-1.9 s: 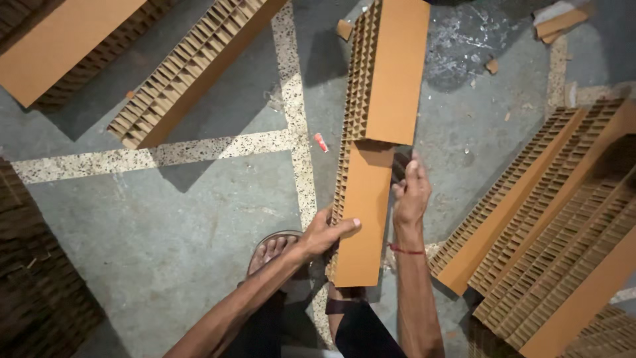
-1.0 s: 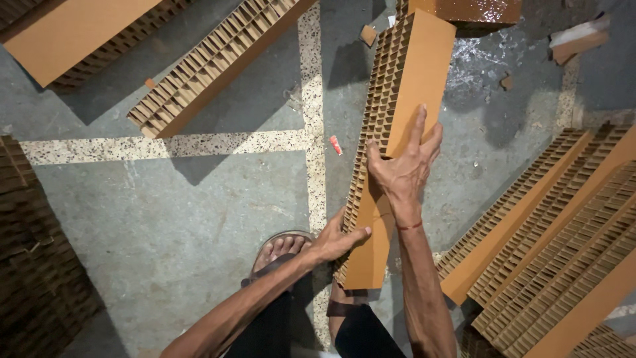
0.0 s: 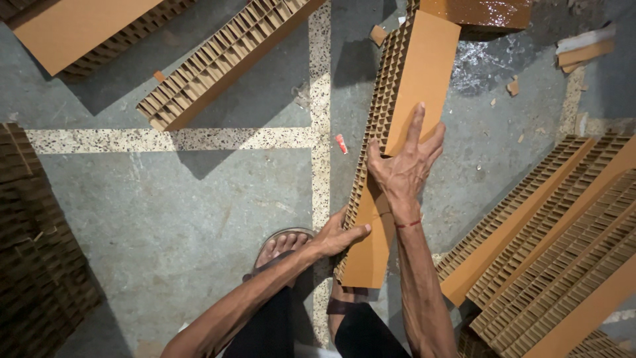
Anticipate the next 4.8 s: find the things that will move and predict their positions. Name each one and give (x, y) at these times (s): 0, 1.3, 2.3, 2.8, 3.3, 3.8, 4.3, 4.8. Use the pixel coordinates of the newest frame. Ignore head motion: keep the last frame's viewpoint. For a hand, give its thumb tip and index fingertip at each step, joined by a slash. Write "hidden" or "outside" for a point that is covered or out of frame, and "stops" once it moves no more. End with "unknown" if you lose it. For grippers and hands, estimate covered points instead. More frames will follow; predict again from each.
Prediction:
long honeycomb cardboard strip: (374, 166) (379, 170) (378, 171) (365, 155) (374, 158) (374, 162) (382, 168) (384, 160)
short honeycomb cardboard block: (419, 85) (404, 92) (408, 94) (370, 70) (383, 72) (383, 77) (399, 120) (406, 135)
short honeycomb cardboard block: (472, 15) (472, 15) (472, 15) (472, 15) outside (583, 145) (431, 225) (415, 226)
left hand: (369, 227)/(365, 207) (358, 225)/(360, 206) (358, 227)/(361, 209) (356, 212)/(357, 190) (357, 207)/(363, 192) (344, 207)/(366, 206) (369, 247)/(381, 233) (376, 255)/(384, 229)
right hand: (371, 144)/(424, 103) (386, 179)/(396, 166) (384, 181)/(391, 171) (441, 103)/(492, 56) (436, 16)/outside (525, 238)/(531, 205) (408, 293)/(458, 277) (390, 287)/(444, 278)

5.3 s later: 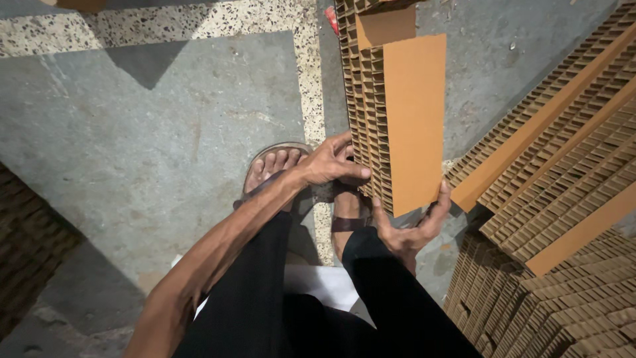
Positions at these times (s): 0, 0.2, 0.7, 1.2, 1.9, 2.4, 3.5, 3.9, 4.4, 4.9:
long honeycomb cardboard strip: (370, 38) (372, 37) (373, 36) (372, 43) (369, 41) (369, 39) outside outside outside outside
short honeycomb cardboard block: (386, 3) (388, 3) (396, 2) (403, 1) outside outside hidden hidden hidden hidden
short honeycomb cardboard block: (409, 123) (411, 123) (412, 121) (410, 128) (407, 127) (407, 124) (501, 79) (523, 67) (507, 65) (529, 64)
left hand: (366, 173)/(375, 134) (366, 172)/(376, 133) (367, 171)/(376, 133) (367, 175)/(375, 136) (366, 173)/(372, 136) (364, 172)/(372, 135) (371, 156)/(379, 138) (372, 154)/(380, 144) (368, 159)/(375, 143) (371, 161)/(374, 149)
right hand: (378, 199)/(445, 183) (377, 198)/(443, 184) (378, 197)/(442, 180) (377, 201)/(441, 183) (374, 198)/(438, 180) (373, 196)/(436, 177) (443, 205)/(471, 174) (448, 199)/(478, 171) (440, 196)/(466, 171) (441, 201)/(467, 172)

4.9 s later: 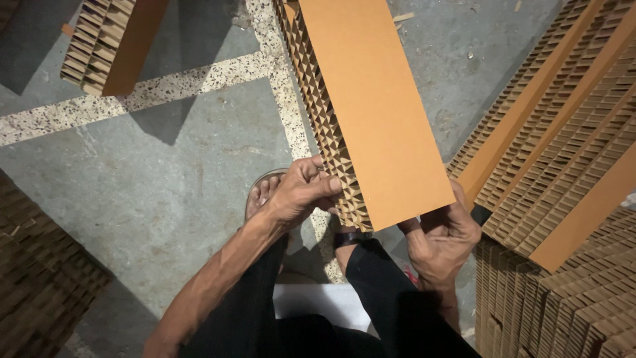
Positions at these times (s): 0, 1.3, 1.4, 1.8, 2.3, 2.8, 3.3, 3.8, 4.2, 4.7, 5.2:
long honeycomb cardboard strip: (289, 20) (325, 67) (331, 67) (334, 69) (334, 69) (332, 63) (334, 73) (347, 49) (355, 64) stops
short honeycomb cardboard block: hidden (324, 3) (330, 7) (336, 15) (336, 15) (340, 12) outside outside outside outside outside
short honeycomb cardboard block: (368, 104) (372, 141) (377, 136) (353, 129) (353, 129) (346, 115) (347, 123) (362, 147) (377, 149) (376, 151) (369, 149)
left hand: (339, 180)/(347, 170) (371, 183)/(374, 164) (375, 177)/(371, 163) (360, 168)/(353, 155) (342, 165)/(341, 150) (343, 164)/(341, 150) (341, 161)/(338, 145) (320, 150)/(321, 124) (320, 154)/(323, 132) (341, 162)/(327, 130) (339, 162)/(321, 132)
right hand: (401, 209)/(420, 182) (413, 219)/(463, 161) (412, 206)/(462, 150) (427, 186)/(472, 145) (357, 162)/(417, 102) (362, 150)/(410, 97) (358, 155)/(409, 101) (346, 188)/(410, 137) (361, 186)/(403, 143) (366, 177)/(365, 157) (363, 175)/(367, 154)

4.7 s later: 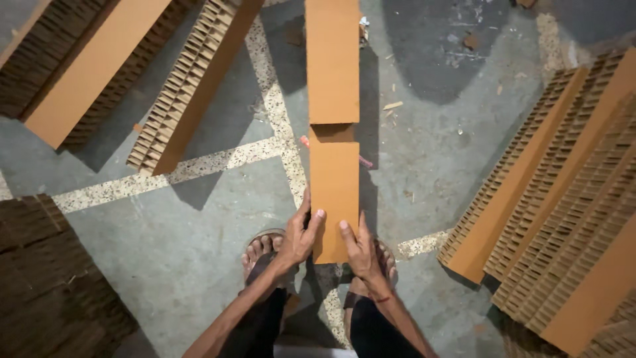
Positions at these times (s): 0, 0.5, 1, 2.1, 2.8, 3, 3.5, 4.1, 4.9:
long honeycomb cardboard strip: (333, 133) (330, 133) (320, 129) (317, 120) (312, 119) (311, 122) (309, 127) stops
short honeycomb cardboard block: (333, 58) (330, 58) (318, 52) (317, 44) (314, 38) (315, 43) stops
short honeycomb cardboard block: (334, 201) (332, 199) (321, 194) (317, 183) (311, 183) (308, 185) (308, 188) stops
left hand: (320, 211)/(311, 183) (320, 211)/(308, 185) (300, 104)/(299, 110) (304, 89)/(304, 96) (301, 90)/(301, 94) (302, 92)/(303, 98) (309, 96)/(306, 107) stops
right hand: (344, 223)/(346, 206) (341, 222)/(348, 204) (358, 99)/(352, 97) (341, 89)/(342, 85) (338, 89)/(339, 86) (339, 93)/(339, 90) (341, 97)/(343, 82) stops

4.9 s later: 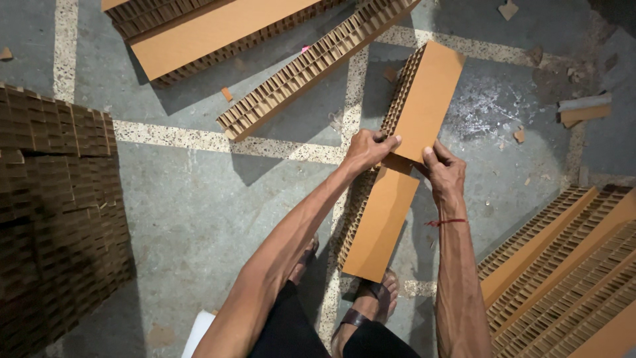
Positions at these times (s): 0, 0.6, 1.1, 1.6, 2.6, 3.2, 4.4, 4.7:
long honeycomb cardboard strip: (391, 166) (392, 166) (388, 162) (407, 165) (428, 157) (443, 164) outside hidden
short honeycomb cardboard block: (426, 101) (427, 101) (420, 97) (446, 102) (465, 89) (488, 56) hidden hidden
short honeycomb cardboard block: (380, 223) (380, 223) (379, 221) (395, 226) (420, 229) (461, 254) hidden hidden
left hand: (398, 138)/(389, 145) (398, 139)/(388, 148) (369, 159)/(347, 146) (375, 243)/(360, 220) (397, 251)/(368, 213) (414, 220)/(404, 166) unknown
right hand: (427, 148)/(428, 136) (428, 149)/(429, 135) (443, 182)/(439, 175) (408, 253)/(390, 248) (421, 289)/(410, 267) (486, 333)/(469, 306) (329, 294)/(334, 218) (371, 227)/(366, 168)

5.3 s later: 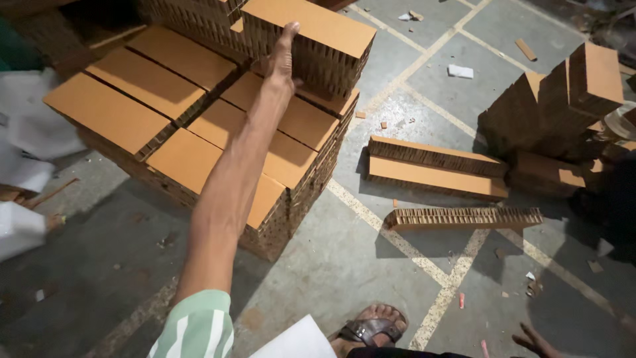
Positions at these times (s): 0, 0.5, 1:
left hand: (297, 25)/(282, 34) (304, 31)/(285, 49) (303, 34)/(271, 56)
right hand: (502, 339)/(511, 311) (497, 349)/(509, 320) (498, 350)/(512, 325)

